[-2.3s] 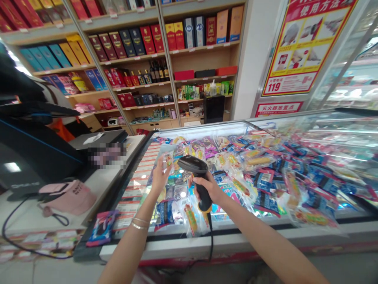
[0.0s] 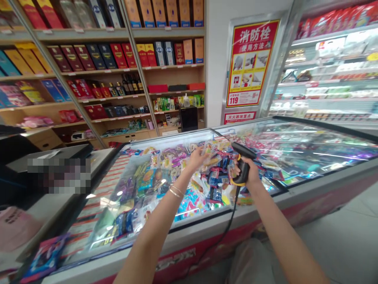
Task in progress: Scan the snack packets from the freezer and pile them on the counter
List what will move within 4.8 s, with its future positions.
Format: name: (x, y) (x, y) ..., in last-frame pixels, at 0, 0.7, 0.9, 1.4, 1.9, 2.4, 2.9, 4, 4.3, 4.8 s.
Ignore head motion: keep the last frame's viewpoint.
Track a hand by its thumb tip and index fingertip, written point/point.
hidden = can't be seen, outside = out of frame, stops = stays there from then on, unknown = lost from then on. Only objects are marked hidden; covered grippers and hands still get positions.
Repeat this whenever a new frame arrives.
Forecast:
black and yellow barcode scanner: (243, 162) (247, 163) (241, 164) (235, 171) (230, 175) (191, 171) (172, 178) (161, 192) stops
clear packet with yellow snack: (208, 152) (207, 157) (208, 157) (194, 151) (223, 143) hidden hidden hidden hidden hidden
clear packet with yellow snack: hidden hidden hidden hidden hidden (151, 157) (146, 166) (129, 167) stops
left hand: (208, 153)/(205, 147) (204, 159)/(203, 150) (207, 159)/(207, 153) (198, 150)/(196, 147) (225, 131)/(219, 125) (154, 160)/(150, 158) (147, 172)/(147, 170) (132, 169)/(130, 168) stops
right hand: (241, 158)/(237, 158) (245, 160)/(242, 161) (240, 161)/(237, 161) (232, 167)/(230, 168) (226, 170)/(226, 172) (186, 169)/(187, 171) (167, 173)/(167, 177) (154, 194)/(157, 196) stops

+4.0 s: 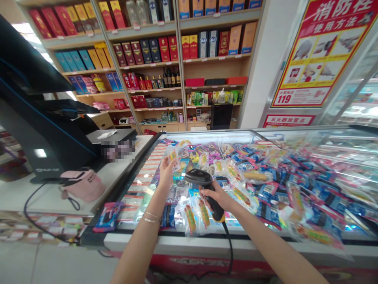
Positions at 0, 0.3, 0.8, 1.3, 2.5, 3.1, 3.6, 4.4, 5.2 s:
black and yellow barcode scanner: (207, 190) (207, 190) (206, 191) (258, 181) (323, 183) (233, 182) (207, 181) stops
clear packet with yellow snack: (172, 155) (172, 156) (172, 156) (207, 158) hidden hidden hidden hidden hidden
clear packet with yellow snack: hidden hidden hidden hidden hidden (193, 160) (180, 161) (182, 162) hidden
left hand: (176, 158)/(172, 157) (177, 159)/(171, 159) (176, 158)/(171, 158) (211, 162)/(209, 157) (232, 155)/(228, 150) (196, 164)/(193, 160) (181, 166)/(180, 162) (181, 166)/(178, 165) unknown
right hand: (200, 190)/(201, 193) (200, 191)/(202, 194) (200, 191)/(200, 192) (251, 176)/(248, 179) (319, 177)/(314, 177) (229, 175)/(227, 178) (204, 175)/(202, 177) (203, 177)/(201, 180) (202, 178)/(200, 180)

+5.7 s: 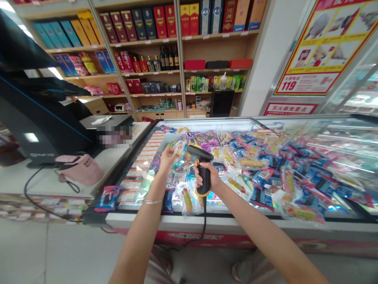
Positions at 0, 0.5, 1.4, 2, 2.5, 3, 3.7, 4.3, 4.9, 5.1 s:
black and yellow barcode scanner: (203, 166) (260, 155) (301, 170) (211, 149) (194, 163) (194, 161) (195, 165) (195, 164) (196, 164) (193, 166)
clear packet with yellow snack: hidden (203, 144) (217, 155) hidden hidden hidden hidden hidden hidden hidden
blue and pink snack packet: (167, 130) (167, 130) (167, 130) (167, 130) (171, 131) (168, 135) (162, 143) (167, 147) (165, 149) (165, 149)
right hand: (200, 164)/(197, 165) (259, 153)/(254, 152) (301, 165)/(295, 164) (208, 144)/(207, 147) (191, 157)/(188, 162) (190, 157)/(188, 161) (193, 160)/(188, 163) (193, 160)/(189, 163) (193, 160)/(190, 162) (190, 162)/(188, 165)

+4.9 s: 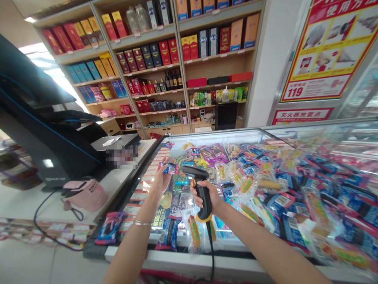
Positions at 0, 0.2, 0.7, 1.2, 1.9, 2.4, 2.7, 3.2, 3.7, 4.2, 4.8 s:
black and yellow barcode scanner: (201, 188) (199, 191) (199, 189) (199, 189) (196, 191) (196, 190) (197, 189) (197, 189) (242, 177) (329, 199) (319, 208)
blue and pink snack packet: (170, 169) (170, 169) (168, 167) (168, 167) (164, 167) (166, 166) (167, 165) (167, 165) (194, 160) (236, 176) (230, 192)
left hand: (167, 165)/(165, 157) (168, 165)/(164, 157) (168, 164)/(164, 156) (167, 164)/(164, 156) (167, 163)/(165, 162) (169, 163)/(165, 158) (169, 163)/(167, 159) (169, 162)/(168, 160) (202, 162)/(194, 157) (248, 183)/(238, 174) (224, 183)/(219, 173)
right hand: (198, 183)/(195, 186) (195, 186)/(193, 189) (195, 186)/(193, 189) (195, 186)/(193, 189) (189, 189)/(190, 191) (189, 190)/(190, 191) (189, 190)/(190, 191) (190, 189)/(190, 192) (236, 172)/(231, 172) (325, 191)/(316, 189) (312, 201)/(303, 197)

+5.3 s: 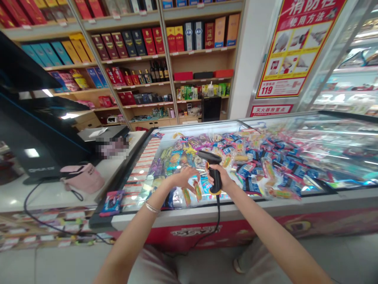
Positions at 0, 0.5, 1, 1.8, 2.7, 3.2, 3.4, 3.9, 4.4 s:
pair of clear sausage packets with yellow-green labels: (191, 193) (186, 175) (179, 157) (174, 157) (174, 157) (174, 157) (159, 148) (152, 148) (168, 158)
left hand: (196, 195)/(199, 182) (184, 166)/(180, 165) (175, 157)/(173, 154) (168, 159)/(172, 151) (168, 163)/(173, 158) (167, 161)/(170, 158) (157, 152)/(156, 152) (155, 153)/(151, 151) (160, 161)/(167, 159)

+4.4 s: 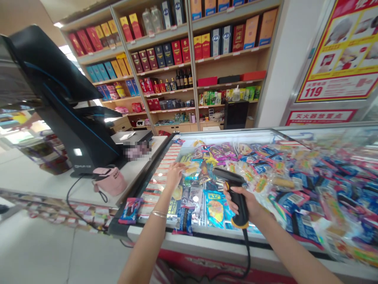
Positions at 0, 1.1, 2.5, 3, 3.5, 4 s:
black and yellow barcode scanner: (236, 193) (220, 186) (217, 193) (221, 190) stops
pair of clear sausage packets with yellow-green labels: (188, 168) (175, 158) (184, 159) (186, 157) (188, 157) (189, 157)
left hand: (179, 170)/(186, 169) (178, 162)/(176, 161) (195, 167)/(190, 168) (190, 165)/(185, 170) (191, 168)/(187, 171) (191, 169)/(188, 171)
right hand: (231, 189)/(228, 190) (215, 180)/(213, 183) (211, 190)/(210, 192) (216, 188)/(213, 189) stops

